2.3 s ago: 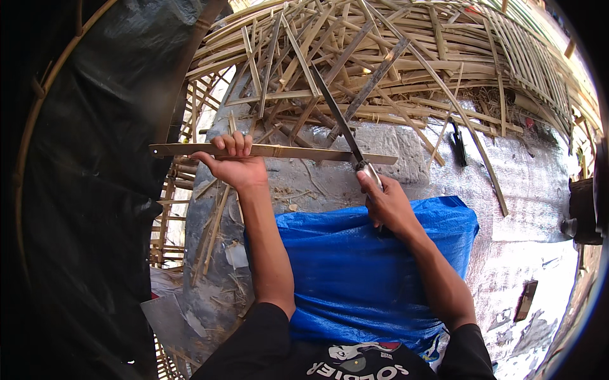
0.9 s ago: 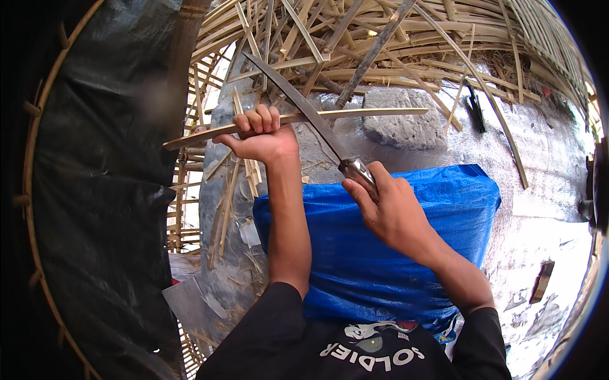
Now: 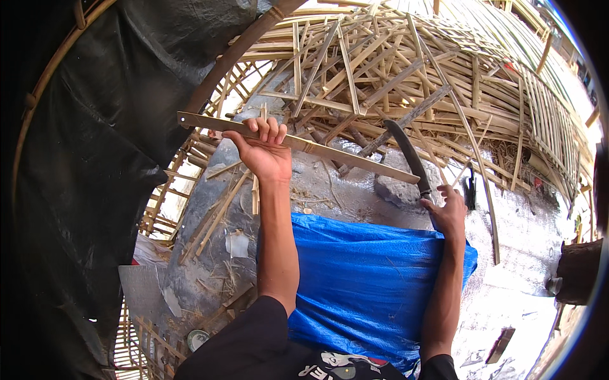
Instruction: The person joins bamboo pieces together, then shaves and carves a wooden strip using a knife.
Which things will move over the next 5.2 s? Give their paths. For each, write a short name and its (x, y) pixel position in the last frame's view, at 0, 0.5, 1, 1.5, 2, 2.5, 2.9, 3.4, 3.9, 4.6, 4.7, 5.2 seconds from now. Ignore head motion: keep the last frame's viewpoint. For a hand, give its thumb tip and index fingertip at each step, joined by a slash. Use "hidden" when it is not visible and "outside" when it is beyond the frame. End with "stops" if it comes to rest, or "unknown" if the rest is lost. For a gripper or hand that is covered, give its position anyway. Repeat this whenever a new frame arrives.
hinged pair of dark bamboo slats: (300, 144) (334, 66) (356, 24) hidden (550, 77) (488, 67) (503, 90) (496, 105) (479, 83) (469, 67) (468, 68) (471, 57)
left hand: (221, 133)/(256, 131) (285, 115)/(306, 149) (326, 78)/(299, 101) unknown
right hand: (427, 202)/(444, 191) (432, 186)/(450, 174) (428, 186)/(435, 187) (494, 187)/(482, 205) (487, 170)/(474, 191) (456, 163)/(453, 191) (473, 168)/(462, 195) (480, 170)/(462, 182) (466, 167)/(457, 169) (464, 170)/(452, 164) (462, 170)/(449, 165) (457, 170)/(455, 167)

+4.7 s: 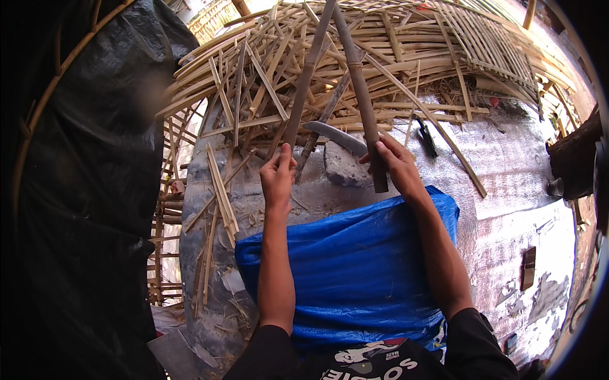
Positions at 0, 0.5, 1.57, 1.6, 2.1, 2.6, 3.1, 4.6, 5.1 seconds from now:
hinged pair of dark bamboo slats: (341, 38) (338, 25) (294, 17) (296, 19) (192, 40) (256, 24) (314, 31) (309, 97) (329, 129)
left hand: (285, 145)/(295, 166) (281, 142)/(291, 165) (271, 161)/(260, 174) (272, 161)/(262, 176) (236, 150)/(239, 176) (269, 147)/(268, 167) (245, 164)/(236, 179) (232, 185)/(225, 180) (262, 179)/(257, 171)
right hand: (379, 142)/(367, 142) (374, 144)/(376, 140) (407, 131)/(417, 128) (407, 132)/(418, 128) (390, 138)/(416, 125) (398, 126)/(399, 118) (467, 137)/(454, 133) (451, 137)/(446, 132) (419, 144)/(415, 144)

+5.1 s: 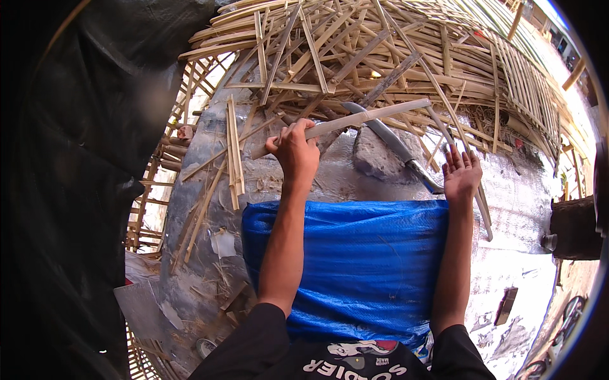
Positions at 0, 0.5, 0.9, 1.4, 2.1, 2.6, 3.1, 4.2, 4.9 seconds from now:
hinged pair of dark bamboo slats: (400, 108) (407, 104) (436, 103) (439, 148) (401, 163) (412, 156) (430, 161) (456, 168) (471, 171)
pale bamboo slats: (234, 152) (234, 152) (234, 152) (234, 152) (234, 152) (241, 154) (248, 144) (153, 39) (366, 61)
left hand: (311, 137)/(309, 126) (315, 133)/(312, 124) (340, 139)/(335, 130) (370, 165)/(371, 155) (356, 159)/(348, 142) (242, 186)/(244, 204) (236, 168)/(241, 185) (132, 142)/(188, 220) (251, 96)/(299, 109)
right hand: (472, 152)/(463, 152) (470, 147)/(476, 150) (460, 146)/(461, 144) (407, 159)/(418, 146) (385, 175)/(402, 155) (399, 173)/(417, 153) (408, 174)/(423, 154) (423, 170)/(426, 151) (427, 161)/(425, 184)

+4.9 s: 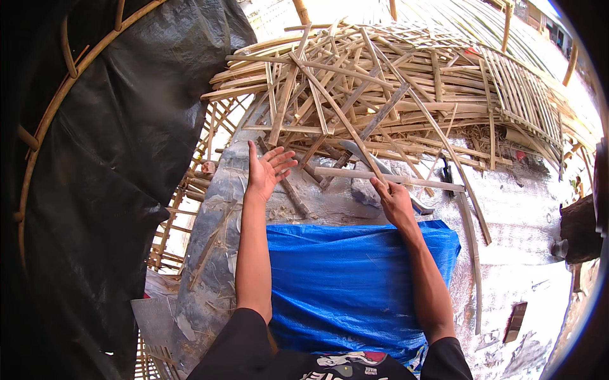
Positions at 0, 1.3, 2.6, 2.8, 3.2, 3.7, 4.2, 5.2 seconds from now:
hinged pair of dark bamboo slats: (419, 182) (380, 178) (393, 184) (375, 184) (374, 178) (374, 173) (357, 179) (466, 182)
black pliers: (447, 176) (447, 176) (447, 176) (441, 176) (442, 182) (464, 181) (421, 178) hidden
pale bamboo slats: (333, 106) (379, 122) stops
left hand: (249, 141)/(283, 148) (314, 178)/(310, 177) (320, 180)/(315, 174) (320, 179)/(315, 170) (317, 174)/(313, 166) (302, 175)/(300, 169) (317, 183)/(312, 178) (229, 341)/(227, 347)
right hand: (373, 178)/(380, 198) (400, 165)/(411, 161) (415, 190)/(418, 200) (410, 185)/(414, 194) (417, 182)/(418, 192) (432, 199)/(426, 207) (407, 200)/(403, 208) unknown

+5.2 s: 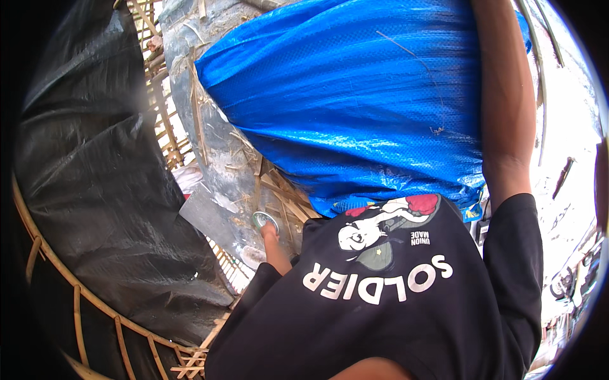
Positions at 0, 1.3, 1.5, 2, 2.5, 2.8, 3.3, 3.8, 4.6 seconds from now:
short thick bamboo strip: (228, 3) (228, 3) (228, 3) (228, 3) (228, 3) (228, 3) (234, 0) outside (140, 13)
left hand: (262, 222)/(264, 228) (207, 231)/(208, 229) (143, 145)/(148, 138) outside outside outside outside/(247, 11) outside outside

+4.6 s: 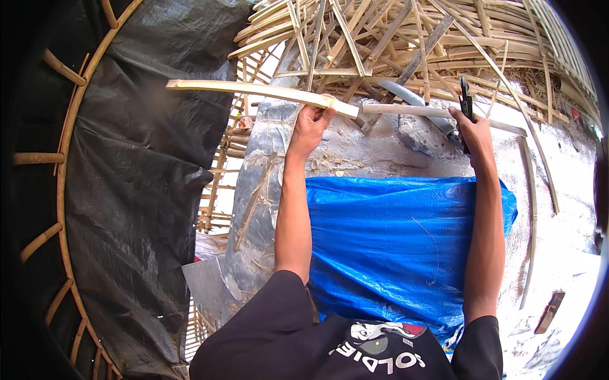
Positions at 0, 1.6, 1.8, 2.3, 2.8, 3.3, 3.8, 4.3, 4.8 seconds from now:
long-bladed knife: (426, 109) (426, 109) (426, 109) (422, 135) (317, 130) (328, 164) (360, 196) (364, 192) (365, 197)
black pliers: (465, 109) (411, 164) (409, 174) (409, 174) (409, 174) (409, 174) hidden hidden hidden
short thick bamboo strip: (265, 91) (276, 93) (244, 84) (227, 72) (195, 173) (208, 192) (317, 144) (314, 146) (312, 147)
left hand: (335, 108)/(336, 102) (275, 99)/(291, 111) (262, 113)/(276, 121) (265, 127)/(274, 131) (209, 165)/(222, 181) (247, 147)/(255, 189) (333, 141)/(333, 163) (331, 146)/(332, 164) (332, 148)/(334, 165)
right hand: (451, 109)/(460, 126) (409, 177)/(420, 164) (413, 147)/(425, 130) (422, 152)/(446, 164) (360, 160)/(365, 185) (365, 264)/(351, 286) (367, 278)/(356, 287) (375, 259)/(362, 273) (375, 264)/(367, 280)

